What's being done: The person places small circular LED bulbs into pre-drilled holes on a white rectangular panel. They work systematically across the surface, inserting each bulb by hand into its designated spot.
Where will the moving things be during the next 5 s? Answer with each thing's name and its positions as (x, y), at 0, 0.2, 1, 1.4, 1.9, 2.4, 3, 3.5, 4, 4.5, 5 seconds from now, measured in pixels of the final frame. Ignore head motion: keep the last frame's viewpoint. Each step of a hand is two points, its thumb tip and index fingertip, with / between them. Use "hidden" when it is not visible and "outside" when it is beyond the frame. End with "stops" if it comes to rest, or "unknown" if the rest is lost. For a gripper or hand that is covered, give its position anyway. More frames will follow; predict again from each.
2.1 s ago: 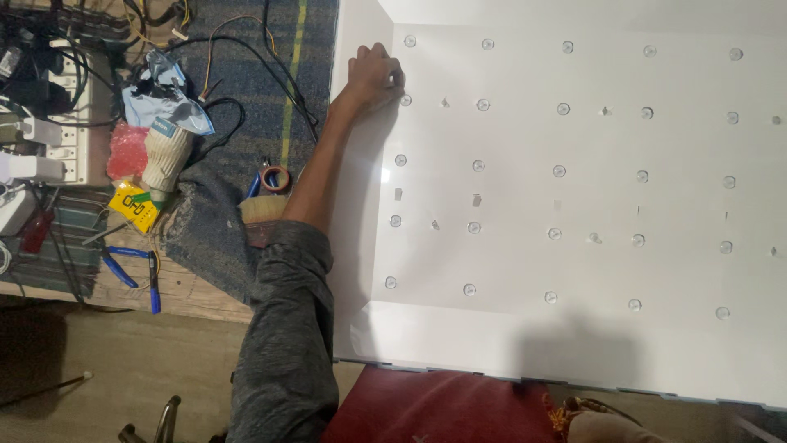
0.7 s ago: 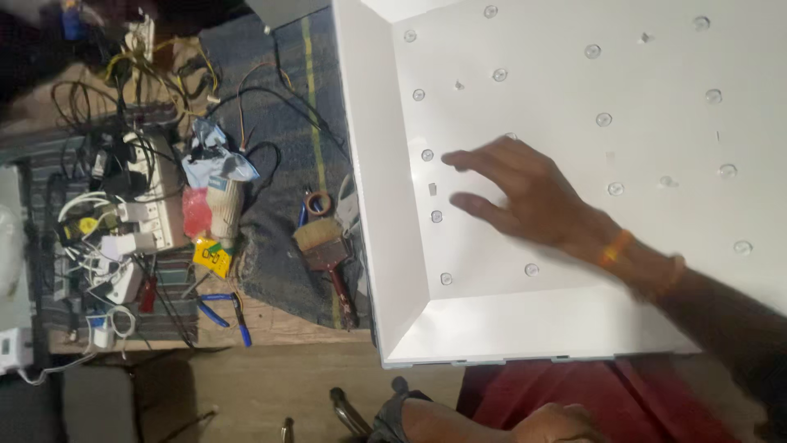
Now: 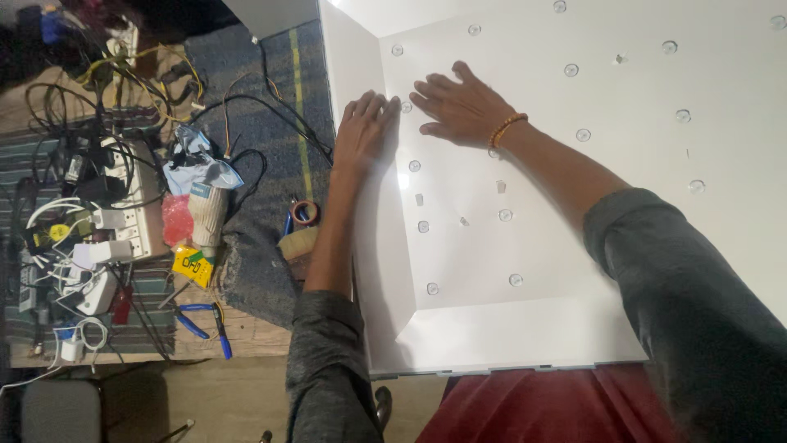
left hand: (384, 134)/(392, 104) (391, 126)/(395, 101) (399, 107)/(396, 101) (397, 112)/(396, 105) (382, 134)/(394, 112) (377, 128)/(396, 112) (377, 117)/(394, 109) (402, 101)/(393, 96) (400, 103)/(396, 97) (395, 107)/(392, 105) (407, 157)/(404, 144)
right hand: (424, 131)/(418, 95) (419, 139)/(411, 101) (420, 109)/(419, 99) (423, 110)/(418, 103) (427, 111)/(421, 109) (427, 110)/(422, 109) (426, 109)/(421, 108) (415, 98)/(415, 93) (420, 95)/(418, 95) (418, 110)/(417, 104) (428, 148)/(426, 140)

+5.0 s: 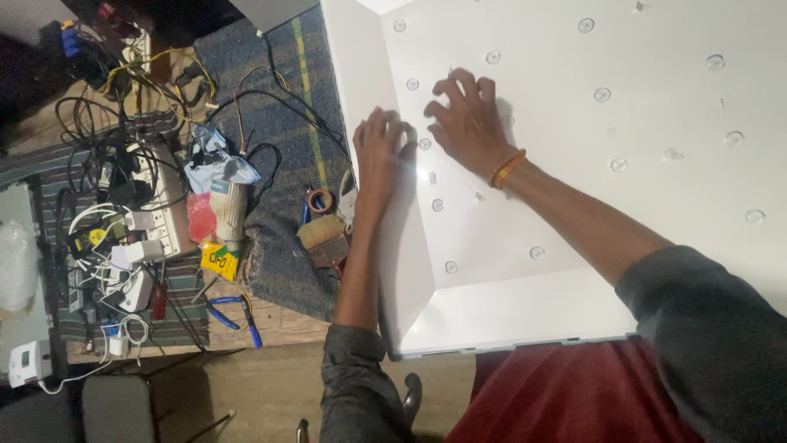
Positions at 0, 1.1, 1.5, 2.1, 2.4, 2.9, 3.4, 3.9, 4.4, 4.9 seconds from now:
left hand: (412, 142)/(408, 129) (419, 139)/(418, 133) (419, 139)/(417, 126) (435, 162)/(420, 125) (432, 166)/(423, 126) (430, 171)/(424, 121) (434, 180)/(427, 120) (413, 191)/(427, 166) (413, 186)/(429, 163) (405, 180)/(425, 162)
right hand: (433, 131)/(431, 123) (439, 133)/(437, 132) (438, 132)/(442, 128) (451, 164)/(455, 155) (450, 164)/(456, 159) (453, 167)/(458, 161) (448, 170)/(456, 158) (464, 167)/(451, 160) (465, 170)/(451, 163) (468, 174)/(449, 163)

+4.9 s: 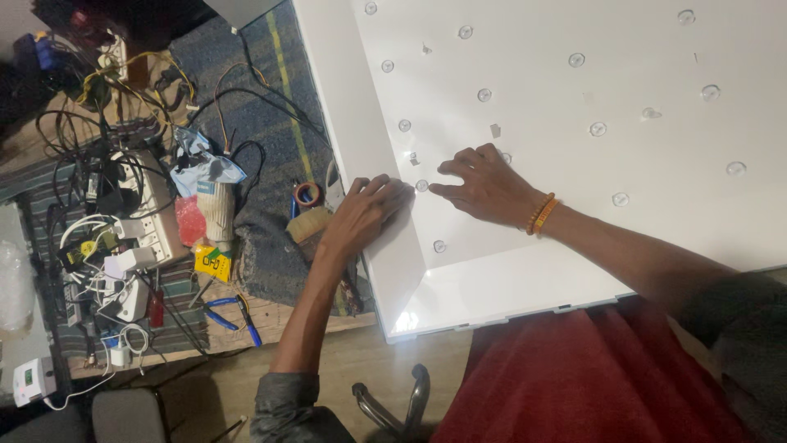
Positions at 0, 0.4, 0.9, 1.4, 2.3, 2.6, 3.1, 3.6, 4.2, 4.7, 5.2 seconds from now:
left hand: (390, 208)/(409, 187) (397, 210)/(412, 194) (407, 222)/(410, 207) (408, 212)/(416, 201) (425, 236)/(420, 229) (429, 243)/(423, 232) (444, 246)/(441, 230) (446, 239)/(443, 228) (456, 236)/(446, 225) (425, 237)/(400, 226) (430, 234)/(405, 220)
right hand: (454, 198)/(434, 189) (455, 200)/(434, 193) (438, 189)/(440, 184) (439, 183)/(443, 177) (447, 235)/(458, 230) (448, 241)/(459, 234) (458, 208)/(467, 206) (637, 430)/(502, 403) (749, 360)/(671, 278) outside outside

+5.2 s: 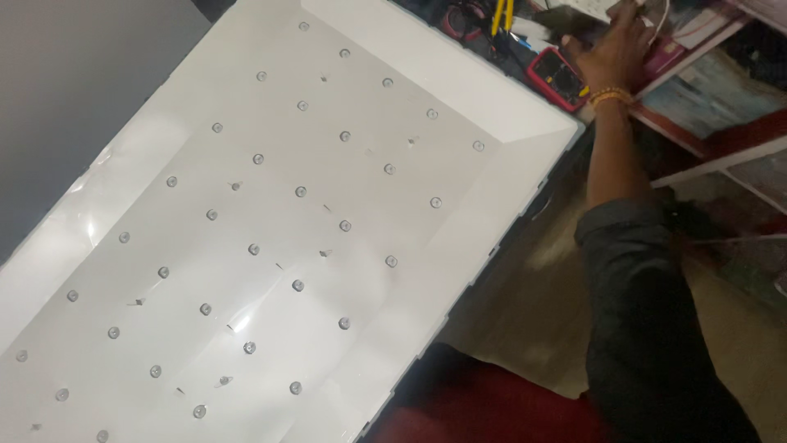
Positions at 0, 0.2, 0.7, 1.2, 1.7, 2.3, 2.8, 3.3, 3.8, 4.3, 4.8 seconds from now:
left hand: (271, 395)/(239, 398) (272, 390)/(238, 394) (254, 388)/(217, 384) (349, 343)/(334, 328) (366, 322)/(365, 305) (359, 339)/(355, 327) (347, 348)/(342, 336) (340, 314)/(328, 315) (350, 352)/(343, 338) (359, 361)/(350, 344) (353, 369)/(348, 353)
right hand: (572, 42)/(622, 5) (544, 65)/(584, 24) (437, 175)/(436, 145) (356, 303)/(351, 292) (379, 285)/(378, 280) (366, 321)/(370, 317) (362, 314)/(364, 306) (353, 319)/(358, 315) (355, 323)/(355, 319) (368, 324)/(357, 327) (369, 326)/(358, 331)

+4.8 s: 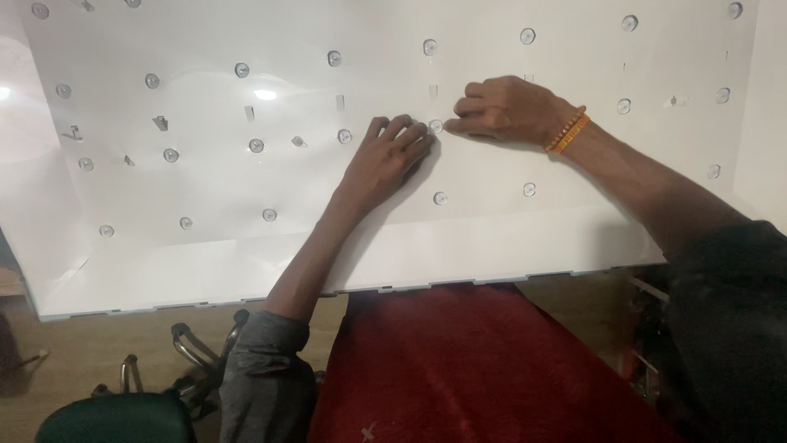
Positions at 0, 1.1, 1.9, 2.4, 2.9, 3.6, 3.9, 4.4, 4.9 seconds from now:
left hand: (419, 158)/(428, 139) (412, 62)/(399, 55) (420, 60)/(402, 47) outside outside outside outside outside outside
right hand: (462, 131)/(450, 127) (438, 62)/(448, 56) (442, 37)/(452, 30) outside outside outside outside outside outside

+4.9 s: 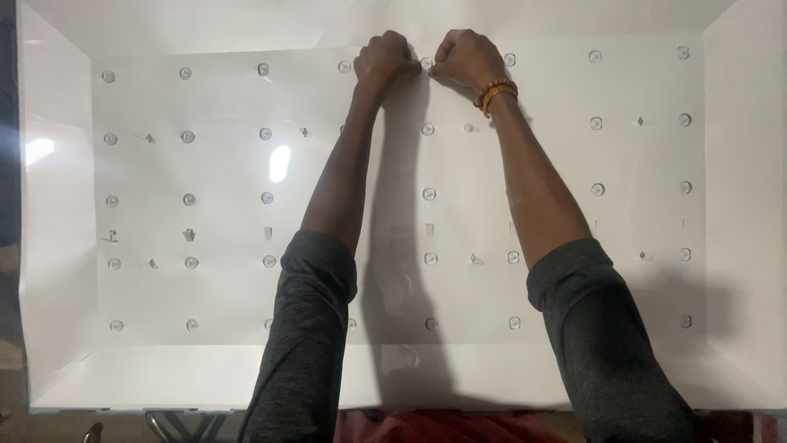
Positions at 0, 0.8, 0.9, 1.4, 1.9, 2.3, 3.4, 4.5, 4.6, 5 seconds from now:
left hand: (416, 67)/(403, 57) (422, 65)/(407, 57) (422, 61)/(407, 53) (464, 48)/(453, 45) (467, 50)/(452, 28) (454, 52)/(440, 37) (446, 57)/(467, 48) (430, 36)/(466, 39) (430, 36)/(464, 42) (438, 54)/(465, 47)
right hand: (436, 71)/(442, 60) (443, 57)/(447, 54) (439, 57)/(443, 54) (494, 54)/(501, 48) (493, 49)/(494, 45) (486, 48)/(489, 41) (502, 55)/(497, 51) (499, 49)/(497, 46) (496, 43)/(500, 36) (488, 47)/(492, 39)

